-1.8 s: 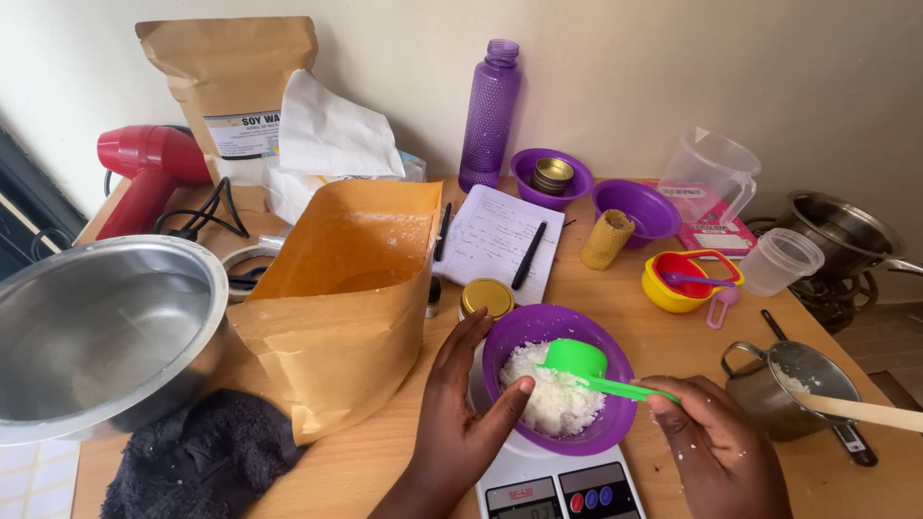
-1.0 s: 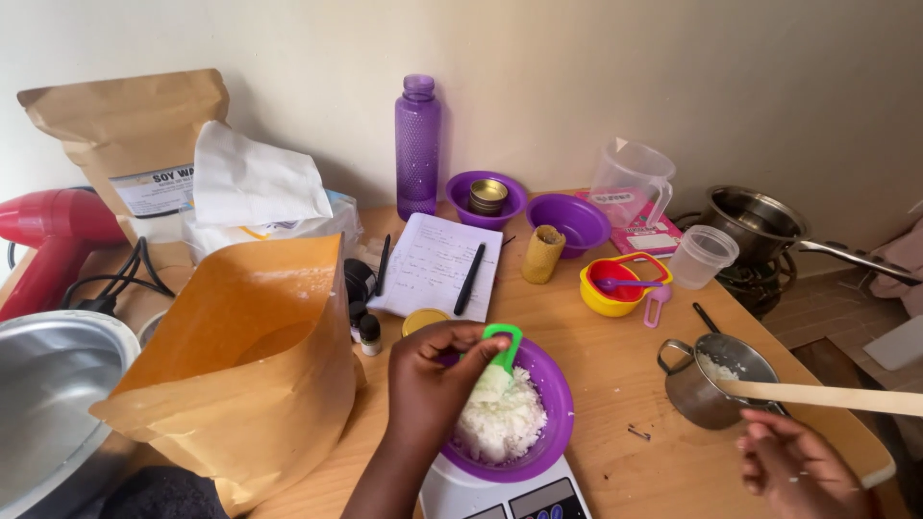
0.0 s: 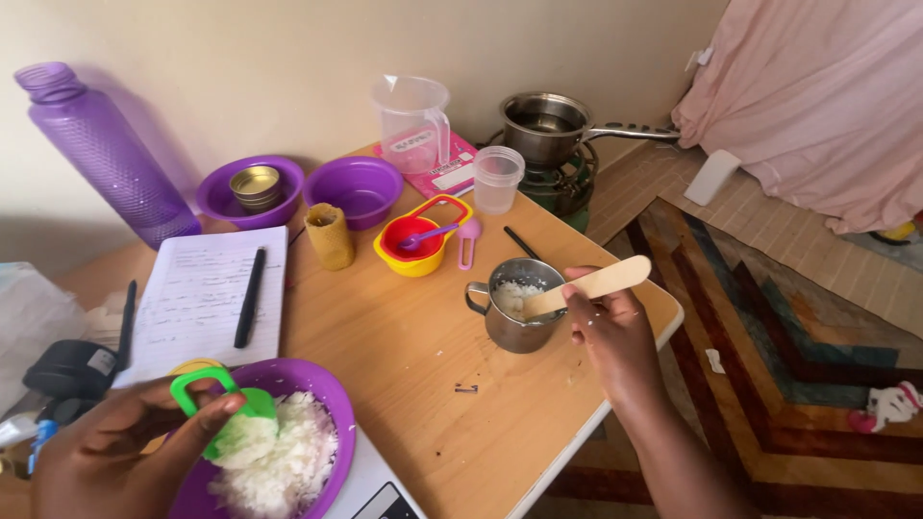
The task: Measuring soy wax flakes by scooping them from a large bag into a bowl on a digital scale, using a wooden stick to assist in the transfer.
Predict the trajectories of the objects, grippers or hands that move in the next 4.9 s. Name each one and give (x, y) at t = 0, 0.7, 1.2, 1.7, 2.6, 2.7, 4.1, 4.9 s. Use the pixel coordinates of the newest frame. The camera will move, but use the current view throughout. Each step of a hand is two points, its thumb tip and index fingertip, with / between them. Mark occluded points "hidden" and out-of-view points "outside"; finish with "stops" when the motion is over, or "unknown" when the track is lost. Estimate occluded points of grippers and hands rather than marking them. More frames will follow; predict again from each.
green plastic measuring scoop: (228, 414) (214, 422) (209, 430) (206, 439) (163, 458) stops
flat wooden stick: (586, 287) (584, 311) (613, 313) (476, 404) (389, 474) (386, 473) (363, 485) (376, 467)
left hand: (235, 399)/(219, 394) (204, 397)/(200, 399) (196, 405)/(187, 412) (229, 425)/(213, 424) (192, 431)/outside (194, 431)/(155, 504) (193, 439)/(169, 507) (186, 438)/outside
right hand: (567, 290)/(565, 276) (570, 307)/(554, 288) (586, 314)/(562, 294) (390, 503)/(352, 476) outside outside outside (299, 503)/(276, 495)

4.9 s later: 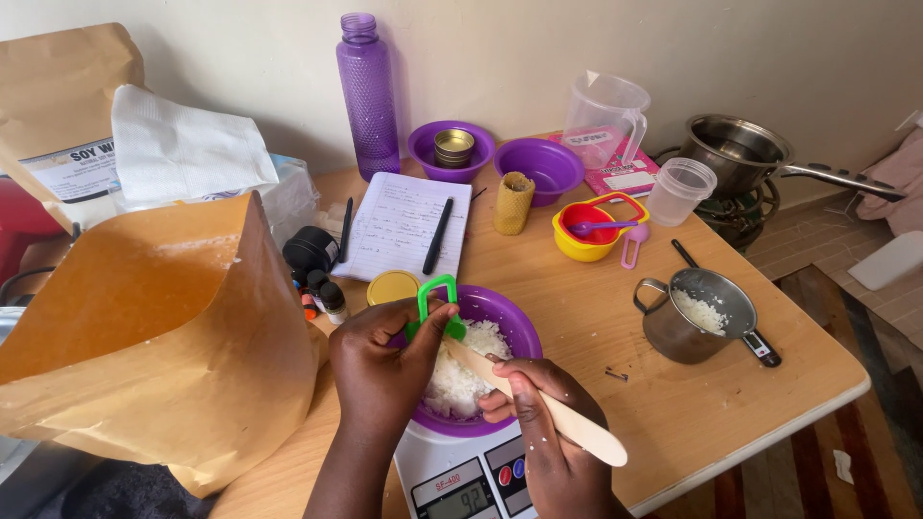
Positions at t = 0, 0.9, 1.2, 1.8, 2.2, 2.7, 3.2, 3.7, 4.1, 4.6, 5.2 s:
green plastic measuring scoop: (437, 316) (434, 310) (440, 311) (433, 313) (433, 314) (439, 310) (425, 304) (401, 305) (405, 303) (414, 306) (421, 307)
flat wooden stick: (531, 399) (544, 401) (521, 412) (522, 402) (518, 403) (540, 376) (552, 418) (576, 364) (578, 382) (561, 374) (559, 384)
left hand: (449, 304)/(413, 354) (441, 303)/(439, 306) (451, 303)/(417, 349) (450, 305)/(420, 346) (447, 302)/(413, 347) (447, 304)/(435, 330) (430, 294)/(406, 342) (396, 281)/(393, 321) (398, 282)/(401, 313) (410, 285)/(395, 329) (422, 293)/(421, 291)
right hand: (525, 382)/(497, 373) (518, 393)/(498, 380) (486, 406)/(494, 401) (489, 396)/(483, 383) (487, 394)/(474, 378) (514, 364)/(496, 361) (523, 408)/(517, 404) (583, 357)/(567, 356) (575, 376)/(556, 371) (557, 363)/(542, 359) (552, 376)/(539, 375)

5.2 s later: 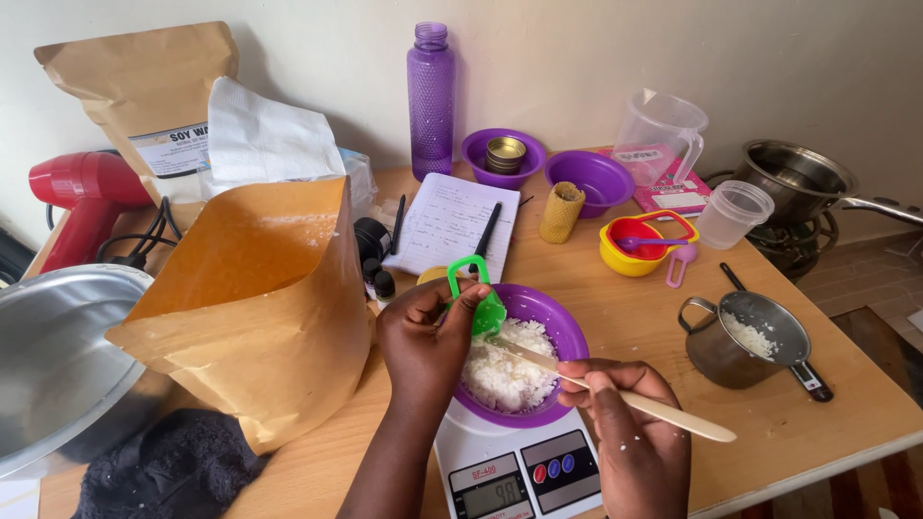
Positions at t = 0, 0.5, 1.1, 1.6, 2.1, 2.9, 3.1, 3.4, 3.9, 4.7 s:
flat wooden stick: (606, 388) (608, 401) (615, 388) (596, 393) (599, 377) (586, 388) (617, 390) (619, 390) (607, 390) (596, 420)
left hand: (482, 286)/(480, 285) (476, 280)/(474, 283) (475, 282)/(475, 286) (468, 277)/(466, 279) (470, 283)/(468, 278) (472, 285)/(471, 282) (479, 286)/(475, 278) (482, 287)/(481, 289) (496, 293)/(482, 319) (478, 281)/(458, 325)
right hand: (599, 379)/(585, 377) (591, 390)/(574, 387) (605, 374)/(590, 378) (577, 384)/(569, 389) (595, 367)/(575, 367) (573, 381)/(566, 389) (598, 381)/(583, 378) (605, 377)/(591, 372) (590, 376)/(574, 379) (575, 405)/(564, 412)

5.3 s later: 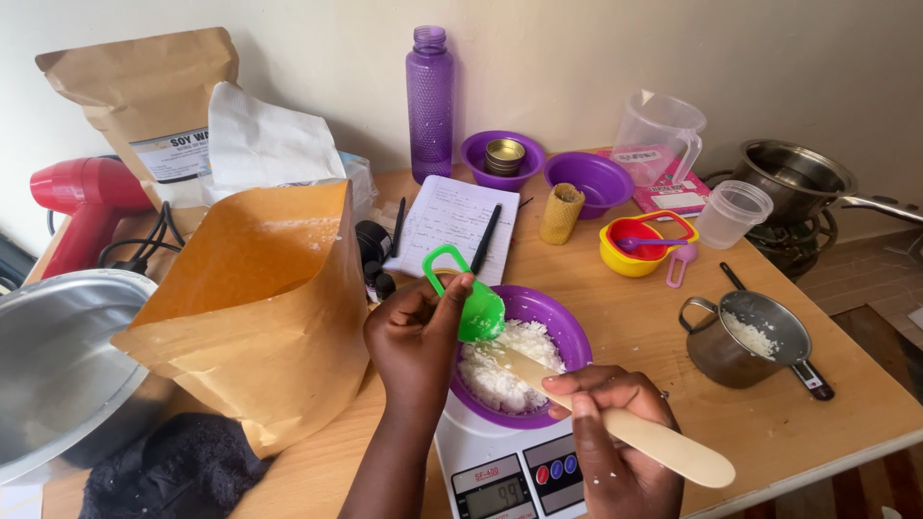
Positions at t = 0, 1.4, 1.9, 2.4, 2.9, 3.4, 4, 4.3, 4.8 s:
green plastic measuring scoop: (470, 300) (493, 306) (499, 311) (492, 309) (489, 308) (473, 303) (463, 297) stops
flat wooden stick: (603, 412) (620, 398) (613, 401) (607, 404) (606, 411) (573, 422) (629, 409) (601, 385) (641, 400)
left hand: (465, 279)/(467, 285) (500, 295)/(491, 321) (513, 307)/(508, 293) (505, 302)/(502, 289) (500, 298)/(489, 322) (474, 284)/(461, 329) (460, 276)/(440, 332) (451, 274)/(454, 297) (443, 272)/(450, 284)
right hand: (580, 399)/(570, 410) (594, 382)/(584, 381) (585, 385)/(579, 384) (583, 390)/(575, 391) (581, 394)/(580, 401) (553, 412)/(552, 419) (602, 397)/(606, 407) (581, 376)/(580, 383) (620, 382)/(626, 393)

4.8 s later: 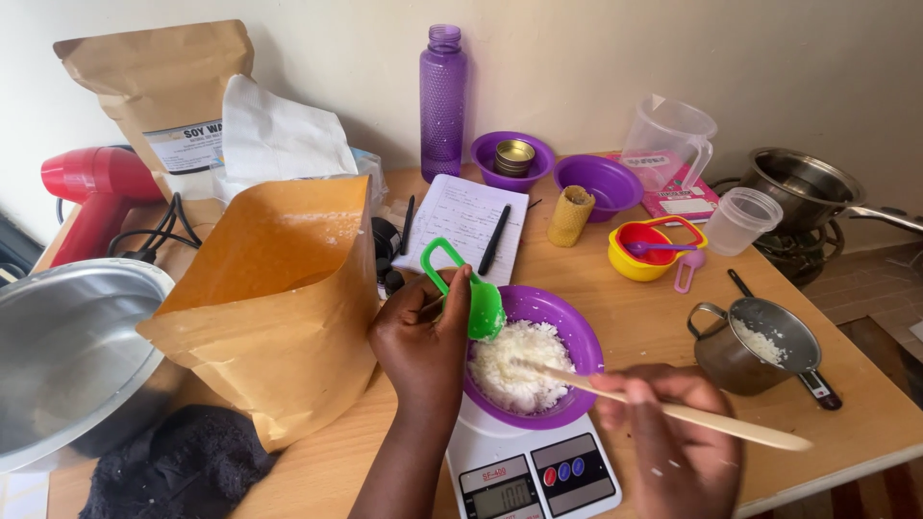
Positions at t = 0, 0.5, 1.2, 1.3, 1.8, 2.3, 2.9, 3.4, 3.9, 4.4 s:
green plastic measuring scoop: (472, 297) (470, 296) (469, 296) (472, 297) (473, 301) (500, 295) (208, 171) (272, 246) (261, 253) (270, 254)
flat wooden stick: (656, 405) (656, 398) (677, 361) (675, 368) (641, 362) (621, 374) (614, 380) (611, 384) (602, 382) (590, 382)
left hand: (460, 271)/(466, 283) (461, 271)/(464, 285) (461, 274)/(464, 293) (461, 272)/(467, 293) (453, 270)/(438, 324) (497, 258)/(486, 305) (207, 107)/(153, 179) (254, 235)/(242, 245) (235, 231)/(243, 261) (218, 248)/(240, 281)
right hand: (635, 386)/(641, 398) (636, 383)/(635, 388) (694, 356)/(668, 336) (690, 361)/(666, 345) (680, 369)/(659, 348) (663, 387)/(641, 364) (667, 400)/(644, 376) (671, 405)/(646, 382) (660, 406)/(636, 382) (670, 409)/(641, 386)

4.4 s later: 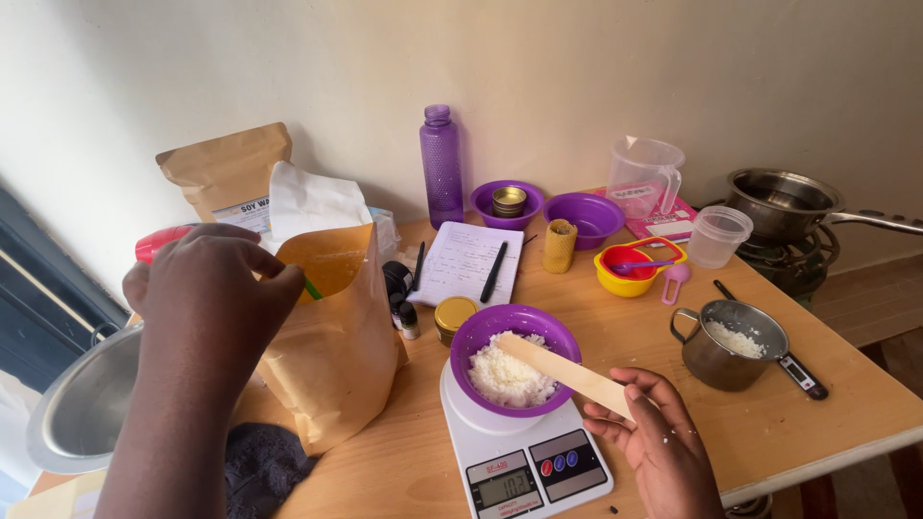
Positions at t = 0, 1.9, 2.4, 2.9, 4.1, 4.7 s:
green plastic measuring scoop: (310, 287) (383, 484) stops
flat wooden stick: (570, 375) (567, 382) (565, 360) (592, 346) (583, 331) (583, 310)
right hand: (635, 390)/(614, 376) (595, 414)/(600, 399) (604, 386)/(587, 361) (646, 335)/(639, 322) (617, 301)/(610, 294) (613, 272)/(601, 263)

